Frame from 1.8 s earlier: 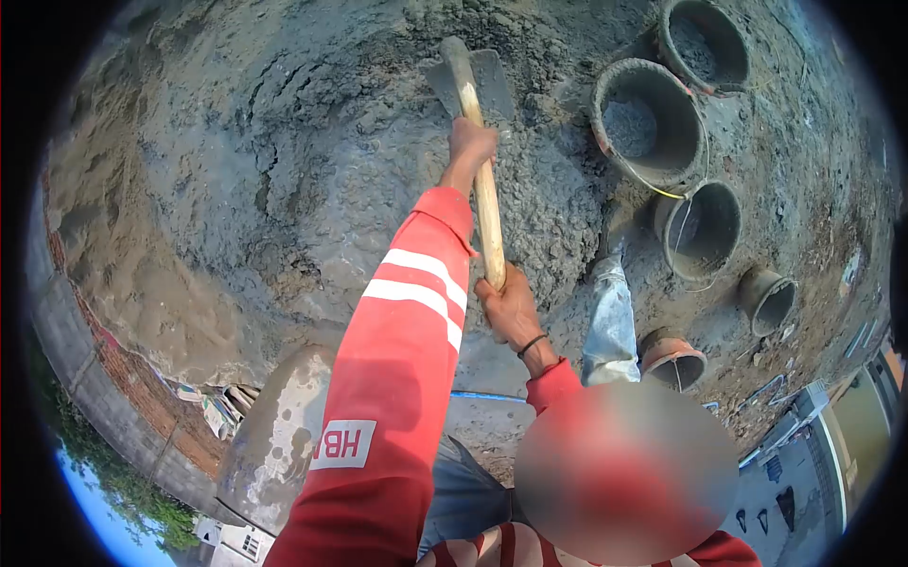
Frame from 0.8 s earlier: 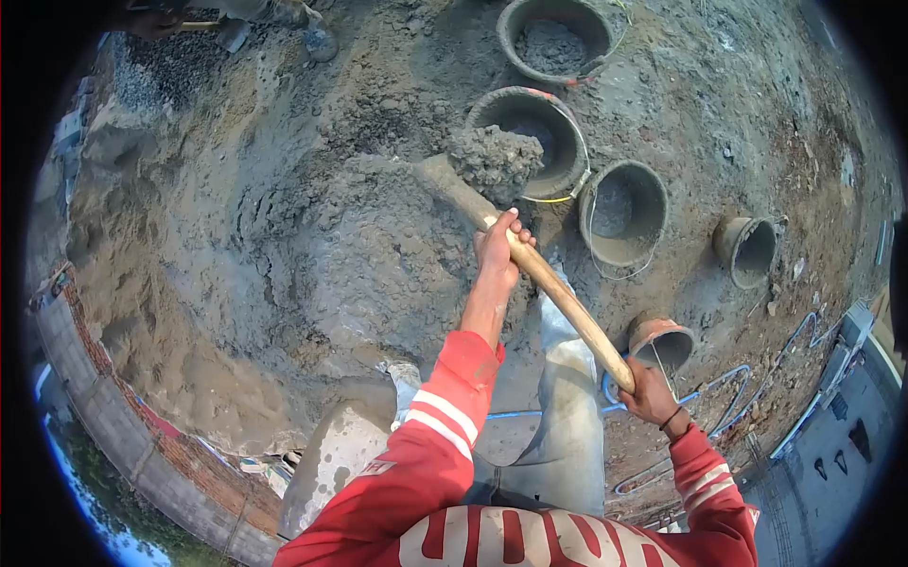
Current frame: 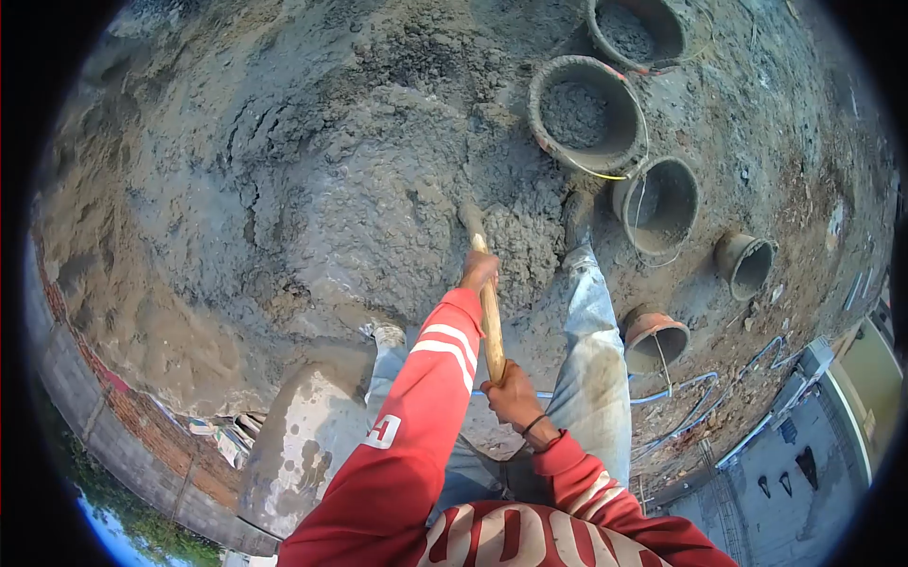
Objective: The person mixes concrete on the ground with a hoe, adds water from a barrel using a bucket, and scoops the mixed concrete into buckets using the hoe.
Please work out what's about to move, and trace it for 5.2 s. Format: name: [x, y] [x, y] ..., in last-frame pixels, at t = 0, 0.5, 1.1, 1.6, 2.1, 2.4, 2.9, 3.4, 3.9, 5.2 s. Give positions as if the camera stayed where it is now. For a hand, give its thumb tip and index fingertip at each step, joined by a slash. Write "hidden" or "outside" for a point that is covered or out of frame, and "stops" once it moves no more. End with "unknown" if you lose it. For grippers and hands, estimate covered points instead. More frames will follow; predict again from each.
hoe with wooden handle: [485, 276] [560, 259] [460, 170] [457, 318] [577, 275] [568, 190] [430, 308] [464, 305] [650, 301] [478, 299]
left hand: [493, 257]/[494, 262] [523, 200]/[518, 209] [451, 117]/[442, 124] [464, 291]/[463, 294] [573, 220]/[565, 226] [571, 140]/[565, 148] [431, 281]/[431, 284] [462, 258]/[460, 263] [691, 272]/[681, 273] [487, 279]/[487, 281]
right hand: [487, 382]/[498, 376] [696, 436]/[696, 412] [552, 298]/[553, 274] [472, 400]/[482, 395] [669, 440]/[674, 414] [647, 318]/[650, 303] [448, 395]/[455, 385] [523, 424]/[536, 413] [623, 433]/[630, 420] [494, 378]/[508, 375]

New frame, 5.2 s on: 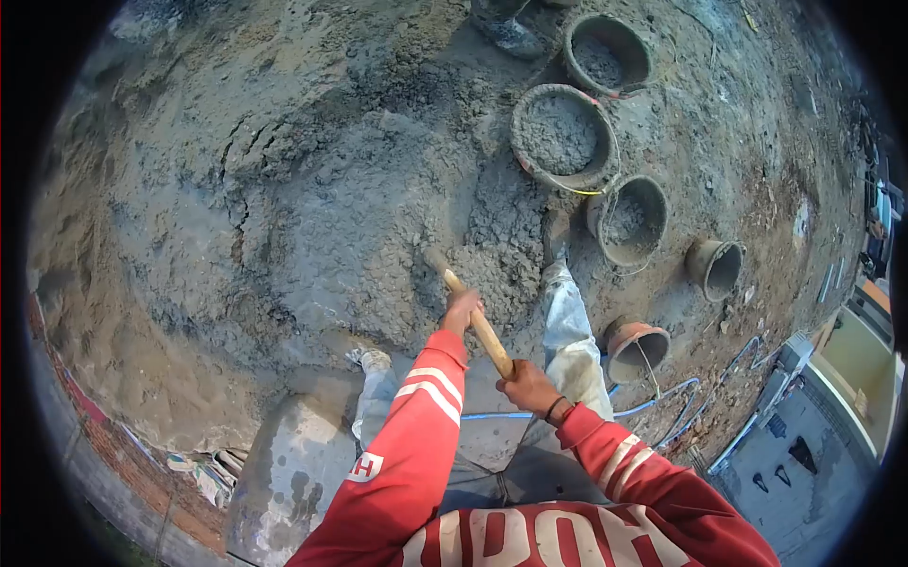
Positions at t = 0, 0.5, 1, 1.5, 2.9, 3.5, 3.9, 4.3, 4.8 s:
hoe with wooden handle: [471, 312] [591, 202] [630, 102] [410, 214] [650, 143] [419, 245] [304, 263] [435, 368] [358, 255]
left hand: [475, 296]/[476, 298] [533, 157]/[534, 162] [635, 65]/[633, 70] [411, 187]/[396, 189] [651, 111]/[650, 113] [414, 199]/[410, 205] [298, 236]/[296, 240] [427, 340]/[422, 340] [352, 225]/[354, 232]
right hand: [498, 381]/[510, 378] [726, 345]/[725, 324] [658, 229]/[665, 220] [453, 305]/[456, 291] [691, 282]/[697, 267] [521, 355]/[523, 342] [369, 330]/[367, 318] [503, 421]/[502, 410] [406, 337]/[408, 326]

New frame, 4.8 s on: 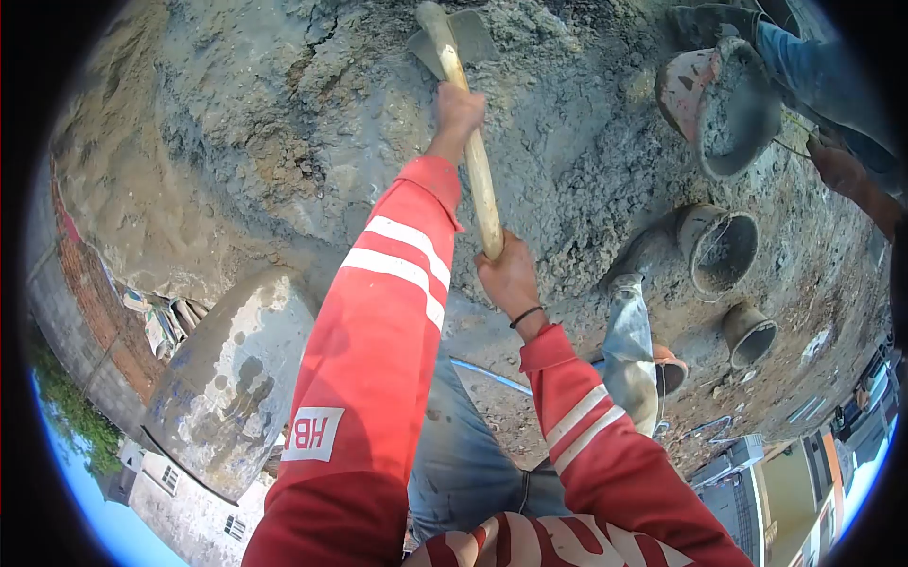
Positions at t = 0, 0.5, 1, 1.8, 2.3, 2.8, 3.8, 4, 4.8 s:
hoe with wooden handle: [467, 125] [514, 295] [710, 353] [640, 259] [604, 262] [657, 173] [668, 253] [633, 284] [526, 320]
left hand: [472, 90]/[469, 99] [521, 271]/[518, 272] [707, 293]/[701, 295] [639, 250]/[632, 236] [615, 252]/[605, 232] [673, 150]/[663, 139] [690, 240]/[683, 230] [626, 271]/[618, 262] [533, 283]/[523, 289]
right hand: [483, 252]/[490, 239] [526, 393]/[542, 383] [670, 530]/[677, 513] [581, 382]/[586, 371] [530, 385]/[539, 376] [615, 297]/[633, 279] [604, 369]/[614, 358] [577, 378]/[583, 379] [628, 362]/[627, 355]

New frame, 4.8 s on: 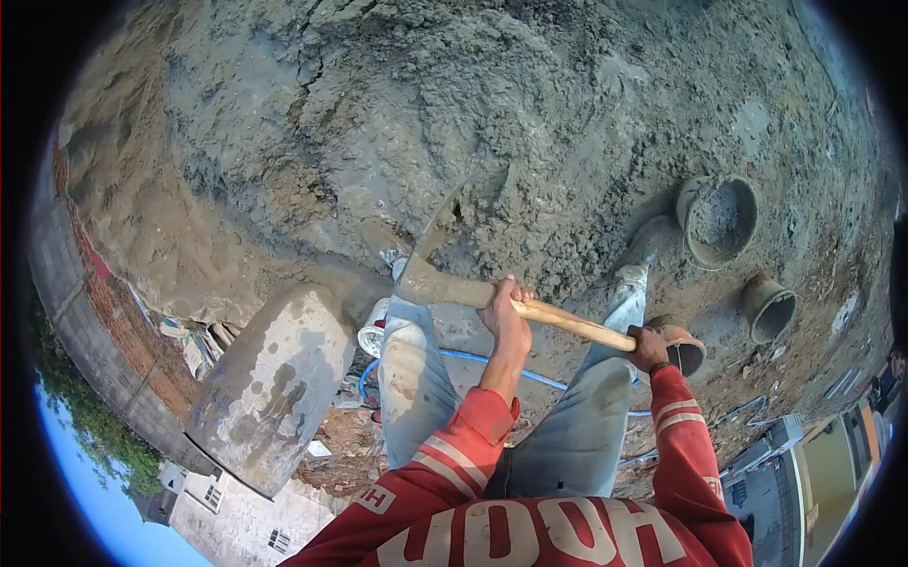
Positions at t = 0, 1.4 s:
right hand: [629, 342]/[628, 335] [532, 400]/[538, 390]

